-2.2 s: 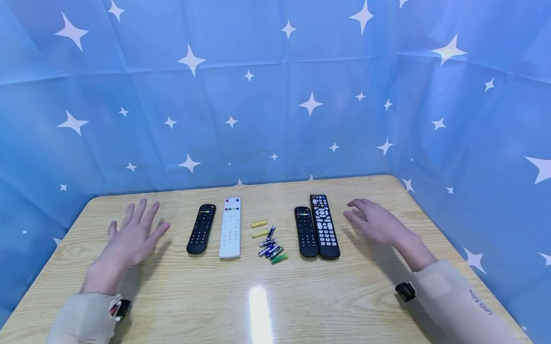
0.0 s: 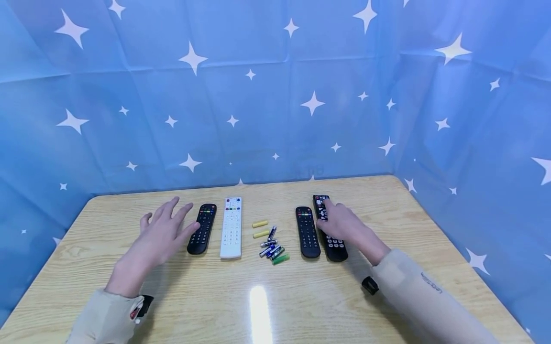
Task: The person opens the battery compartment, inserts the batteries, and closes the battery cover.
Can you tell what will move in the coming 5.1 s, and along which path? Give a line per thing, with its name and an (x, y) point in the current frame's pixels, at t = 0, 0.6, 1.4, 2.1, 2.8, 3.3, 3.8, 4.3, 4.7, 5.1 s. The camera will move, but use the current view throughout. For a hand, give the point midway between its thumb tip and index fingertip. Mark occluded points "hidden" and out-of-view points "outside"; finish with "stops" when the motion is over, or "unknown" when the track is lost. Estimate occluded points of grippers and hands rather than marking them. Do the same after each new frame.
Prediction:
long black remote control: (330, 227) (330, 217) (309, 212) (294, 211) (281, 211) stops
left hand: (201, 214) (220, 217) (258, 230) (281, 231) (291, 230) (290, 230) (286, 233) (284, 235) stops
right hand: (328, 209) (331, 199) (312, 195) (299, 193) (290, 192) (291, 189) (288, 188) (289, 191) (291, 189) (293, 187)

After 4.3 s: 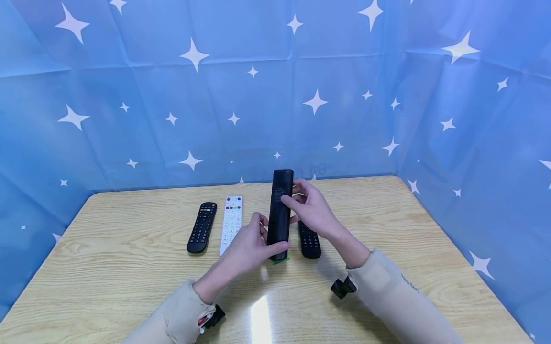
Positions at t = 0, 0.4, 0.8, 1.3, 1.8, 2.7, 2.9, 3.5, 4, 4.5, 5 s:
black battery cover: (278, 237) (278, 237) (278, 236) (280, 239) (279, 240) (277, 241) (278, 241) (278, 239) (277, 238) (264, 244) (256, 256)
left hand: (285, 235) (284, 235) (282, 234) (282, 230) (286, 233) (284, 238) (283, 237) (284, 235) (281, 235) (272, 237) (266, 248)

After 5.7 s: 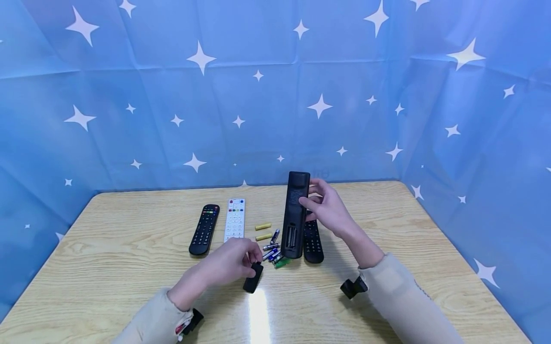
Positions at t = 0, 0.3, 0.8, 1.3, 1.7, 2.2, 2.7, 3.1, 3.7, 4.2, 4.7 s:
long black remote control: (295, 215) (298, 214) (303, 212) (306, 211) (305, 211) (307, 210) (306, 211) stops
black battery cover: (253, 278) (252, 281) (251, 283) (249, 292) stops
left hand: (264, 269) (263, 272) (263, 275) (276, 270) (290, 269) (293, 271) (288, 274) (287, 274) (285, 275) (284, 267) (287, 257)
right hand: (309, 189) (312, 188) (317, 187) (321, 185) (321, 185) (323, 184) (322, 185) (321, 185) stops

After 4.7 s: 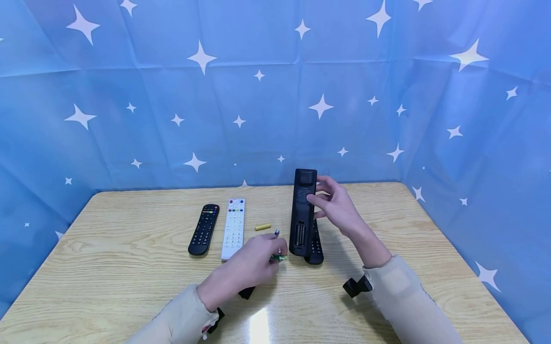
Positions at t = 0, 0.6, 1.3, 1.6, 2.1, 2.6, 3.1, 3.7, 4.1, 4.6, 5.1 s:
green battery: (278, 257) (285, 248) (287, 242) (288, 240) (287, 237) stops
left hand: (286, 258) (291, 249) (294, 245) (296, 245) (296, 243) (295, 242) (296, 241) (297, 241) (297, 240) (294, 231) (294, 228)

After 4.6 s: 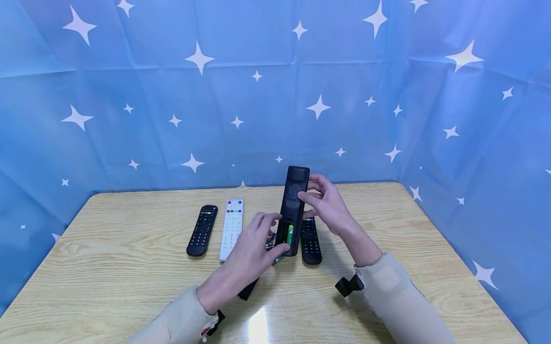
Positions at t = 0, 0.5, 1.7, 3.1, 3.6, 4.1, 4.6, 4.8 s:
long black remote control: (293, 210) (292, 212) (292, 213) (303, 213) stops
green battery: (289, 234) (290, 236) (290, 235) (300, 236) stops
left hand: (293, 231) (293, 229) (292, 229) (287, 253) (287, 264) (280, 266) stops
right hand: (308, 184) (307, 185) (307, 187) (318, 188) stops

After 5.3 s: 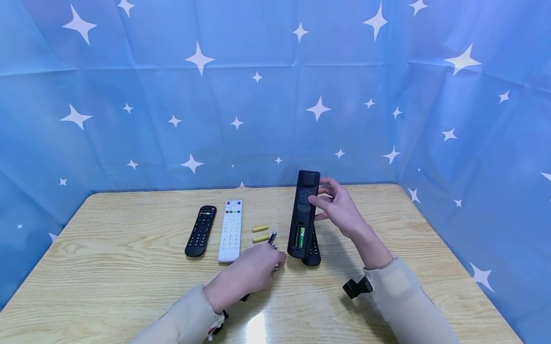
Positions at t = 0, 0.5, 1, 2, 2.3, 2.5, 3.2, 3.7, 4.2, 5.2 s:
long black remote control: (303, 214) (303, 215) (300, 216) (294, 222) (293, 222) (292, 223) (289, 222) (288, 223) stops
green battery: (301, 237) (300, 237) (298, 239) (296, 247) (293, 248) (293, 248) (290, 248) (288, 249) stops
dark battery with silver tip: (276, 268) (274, 259) (276, 251) (284, 243) (286, 242) (285, 242) (283, 240) (283, 250) stops
left hand: (281, 270) (283, 260) (287, 251) (294, 245) (297, 245) (297, 244) (295, 241) (289, 225) stops
right hand: (318, 189) (317, 189) (314, 191) (306, 196) (305, 196) (304, 196) (303, 195) stops

